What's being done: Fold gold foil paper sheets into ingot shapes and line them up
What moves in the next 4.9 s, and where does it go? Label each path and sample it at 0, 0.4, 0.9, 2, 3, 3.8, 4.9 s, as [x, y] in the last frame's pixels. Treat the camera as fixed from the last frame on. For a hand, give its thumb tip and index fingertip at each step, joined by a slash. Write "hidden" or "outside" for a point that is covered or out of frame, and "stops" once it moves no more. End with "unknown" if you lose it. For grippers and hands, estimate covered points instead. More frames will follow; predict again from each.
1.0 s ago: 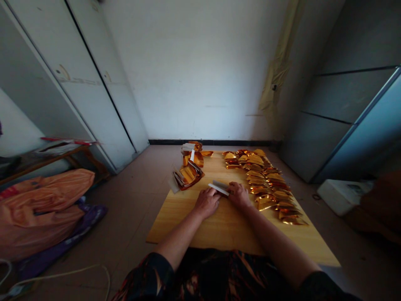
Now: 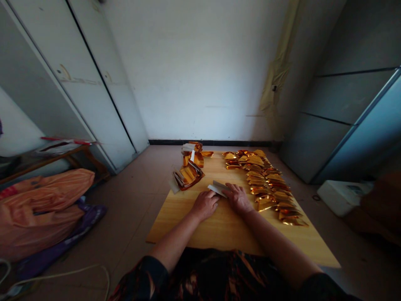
right hand: [227, 194]/[222, 192] [226, 195]/[221, 192] [226, 197]/[221, 196] [231, 192]/[228, 183] [228, 192]/[225, 194] [227, 194]/[226, 196] [222, 197]/[221, 196]

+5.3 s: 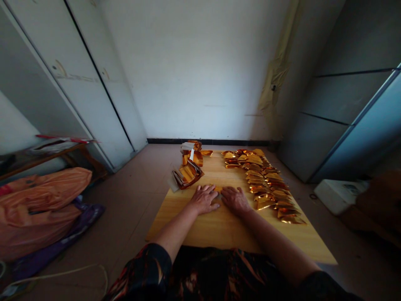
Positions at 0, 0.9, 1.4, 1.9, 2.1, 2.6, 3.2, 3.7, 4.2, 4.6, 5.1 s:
left hand: [220, 206]/[219, 195] [219, 206]/[219, 195] [219, 206]/[219, 194] [217, 201]/[218, 193] [217, 200]/[219, 193] [217, 195]/[218, 193] [215, 195]/[217, 190] [214, 196]/[217, 190] [212, 196]/[219, 194] [218, 202]/[220, 196] [215, 201]/[219, 194]
right hand: [223, 197]/[220, 193] [233, 190]/[227, 186] [225, 199]/[220, 192] [231, 193]/[226, 191] [236, 193]/[228, 189] [232, 193]/[225, 191] [220, 201]/[217, 193] [223, 204]/[220, 196] [225, 202]/[221, 198] [224, 203]/[223, 200] [223, 198]/[223, 196]

